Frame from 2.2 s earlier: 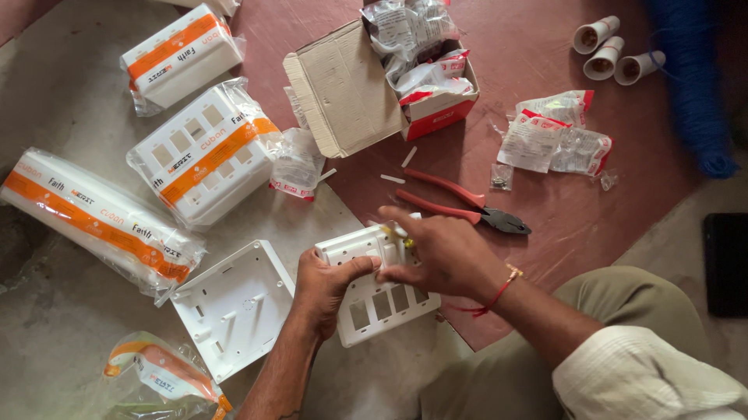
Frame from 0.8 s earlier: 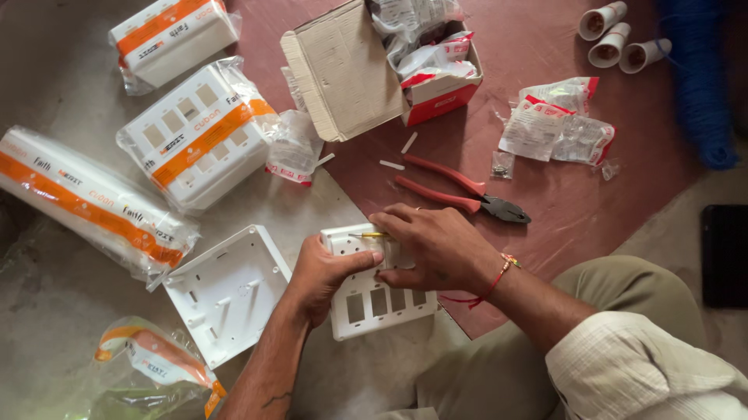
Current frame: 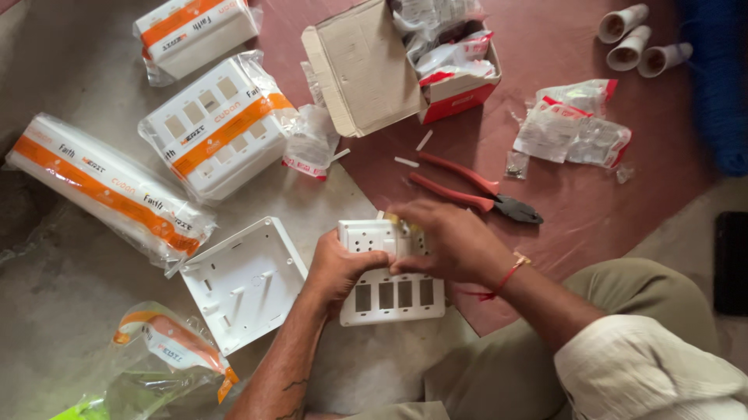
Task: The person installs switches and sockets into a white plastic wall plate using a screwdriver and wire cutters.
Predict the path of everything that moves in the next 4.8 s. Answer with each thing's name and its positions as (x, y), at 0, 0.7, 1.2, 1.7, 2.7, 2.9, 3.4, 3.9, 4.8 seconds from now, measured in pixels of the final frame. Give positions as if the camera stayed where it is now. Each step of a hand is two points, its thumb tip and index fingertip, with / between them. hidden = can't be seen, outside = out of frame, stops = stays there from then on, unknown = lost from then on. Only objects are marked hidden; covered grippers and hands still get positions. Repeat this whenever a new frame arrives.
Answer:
yellow screwdriver: (400, 224) (427, 235) (414, 234) (402, 233) (419, 214) (402, 231) (412, 218) (419, 226) (422, 223)
left hand: (386, 258)/(378, 236) (390, 259)/(384, 242) (391, 258)/(384, 241) (392, 256)/(386, 237) (398, 248)/(392, 229) (401, 248)/(392, 229) (400, 248)/(392, 230) (400, 251)/(392, 232) (402, 249)/(398, 231)
right hand: (394, 269)/(390, 208) (419, 242)/(421, 228) (417, 244)/(411, 234) (409, 237)/(436, 232) (412, 223)/(439, 226) (412, 237)/(421, 229) (425, 220)/(455, 225) (424, 241)/(426, 212) (419, 235)/(430, 218)

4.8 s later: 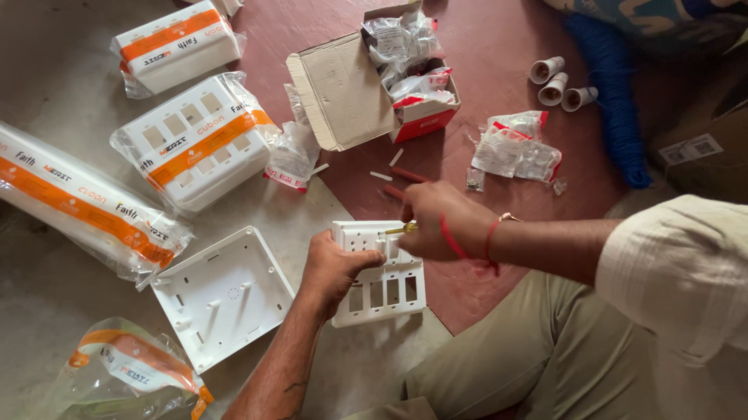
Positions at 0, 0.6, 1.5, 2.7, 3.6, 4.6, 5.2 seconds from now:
white plastic switch plate: (379, 271) (381, 265) (385, 264) (371, 259) stops
yellow screwdriver: (403, 230) (402, 226) (403, 227) (383, 223) (386, 224) (386, 223) (412, 246)
left hand: (383, 257)/(377, 243) (384, 256)/(377, 240) (391, 252)/(384, 240) (375, 247)/(365, 231) (375, 248)/(367, 233) (375, 249)/(367, 235) (363, 261)/(362, 231)
right hand: (402, 241)/(410, 227) (431, 238)/(446, 224) (405, 226)/(431, 237) (411, 228)/(417, 219) (396, 236)/(414, 229) (391, 224)/(414, 231) (406, 259)/(411, 240)

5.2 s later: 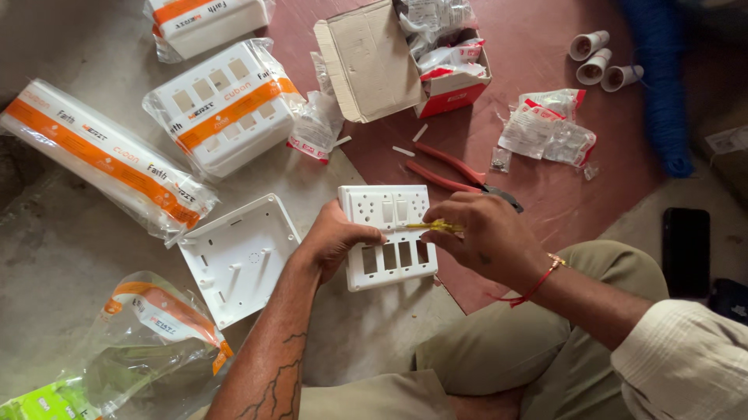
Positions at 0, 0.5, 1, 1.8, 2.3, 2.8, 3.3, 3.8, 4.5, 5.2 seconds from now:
yellow screwdriver: (432, 226) (424, 230) (413, 234) (408, 224) (408, 224) (415, 225) (423, 219) stops
left hand: (381, 239)/(382, 208) (380, 240)/(386, 210) (382, 237)/(385, 209) (383, 236)/(390, 209) (383, 237)/(392, 209) (384, 234)/(390, 207) (389, 235)/(395, 207) (389, 232)/(395, 208) (395, 228)/(397, 204) (396, 225)/(397, 202)
right hand: (426, 239)/(431, 220) (418, 242)/(422, 224) (411, 251)/(411, 225) (419, 235)/(429, 223) (413, 220)/(436, 222) (416, 237)/(422, 217) (420, 225)/(443, 226) (427, 239)/(430, 214) (423, 236)/(435, 213) (425, 229)/(439, 223)

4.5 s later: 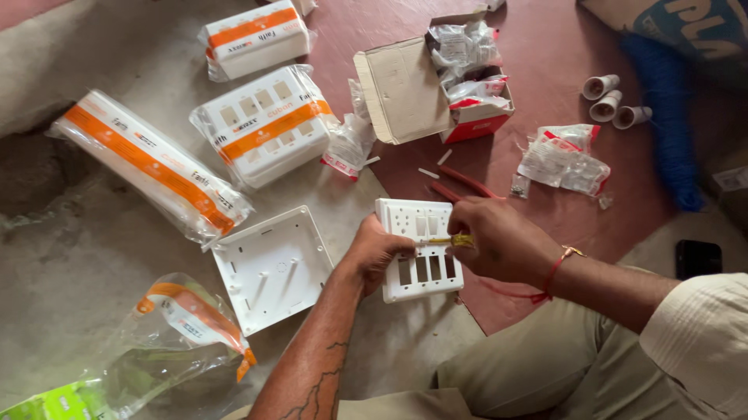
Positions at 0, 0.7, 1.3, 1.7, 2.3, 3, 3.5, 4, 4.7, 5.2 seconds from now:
yellow screwdriver: (452, 240) (449, 237) (438, 239) (434, 236) (429, 236) (441, 242) (448, 240) (443, 235) (429, 239) (446, 234)
left hand: (416, 245)/(418, 223) (417, 242)/(417, 221) (415, 243)/(414, 237) (407, 229)/(409, 229) (412, 237)/(406, 227) (416, 248)/(406, 227) (421, 243)/(405, 224) stops
right hand: (444, 253)/(455, 232) (445, 246)/(459, 241) (444, 253)/(451, 240) (454, 251)/(455, 241) (459, 250)/(445, 238) (447, 251)/(449, 237) (440, 249)/(452, 232) (443, 234)/(462, 234) (452, 241)/(461, 235) (444, 242)/(451, 232)

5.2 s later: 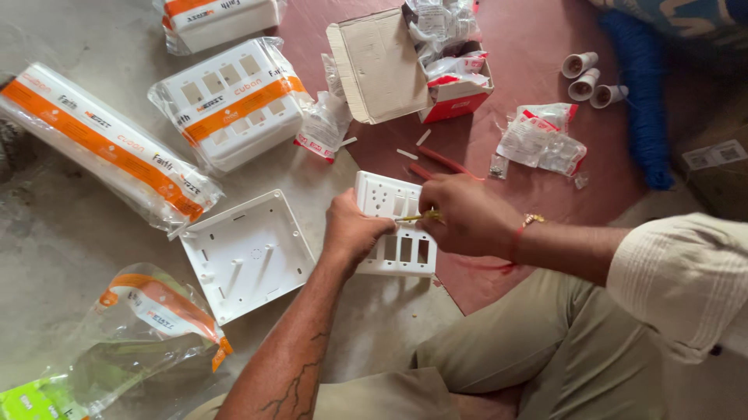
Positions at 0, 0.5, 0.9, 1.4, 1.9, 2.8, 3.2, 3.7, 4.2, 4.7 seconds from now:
white plastic switch plate: (396, 226) (399, 224) (397, 224) (401, 221) (396, 224) (392, 219) (380, 227) (360, 230) (368, 165) (368, 183)
yellow screwdriver: (422, 216) (412, 219) (408, 218) (413, 216) (410, 216) (412, 216) (417, 201) (407, 202) (421, 216) (417, 248)
left hand: (394, 224)/(379, 204) (394, 221)/(379, 201) (395, 223)/(381, 202) (396, 219)/(379, 199) (390, 225)/(382, 201) (388, 220)/(368, 201) (376, 226)/(373, 201) (380, 214)/(355, 188) (348, 170)/(345, 171) (349, 185)/(345, 169)
right hand: (420, 224)/(427, 215) (418, 215)/(440, 225) (434, 228)/(442, 218) (419, 211)/(443, 224) (422, 231)/(427, 228) (407, 213)/(430, 227) (421, 216)/(428, 202) (393, 235)/(381, 221) (400, 184)/(388, 190) (395, 202)/(393, 211)

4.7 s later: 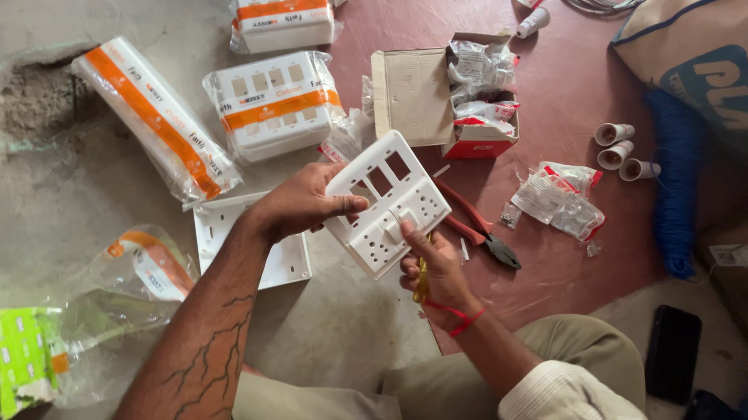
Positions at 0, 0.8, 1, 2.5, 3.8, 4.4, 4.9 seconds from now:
white plastic switch plate: (387, 204) (400, 240) (407, 238) (448, 261) (392, 209) (389, 205) (388, 204)
yellow screwdriver: (421, 278) (410, 322) (405, 322) (478, 333) (450, 230) (443, 223) (445, 223)
left hand: (367, 202)/(369, 187) (370, 179)/(377, 207) (361, 191)/(369, 199) (437, 305)/(393, 228) (395, 239)/(349, 186) (390, 235)/(349, 187) (389, 234)/(348, 187)
right hand: (409, 228)/(407, 237) (419, 252)/(408, 268) (408, 263)/(401, 265) (480, 268)/(475, 262) (414, 237)/(424, 236) (410, 233)/(420, 227) (406, 227)/(422, 233)

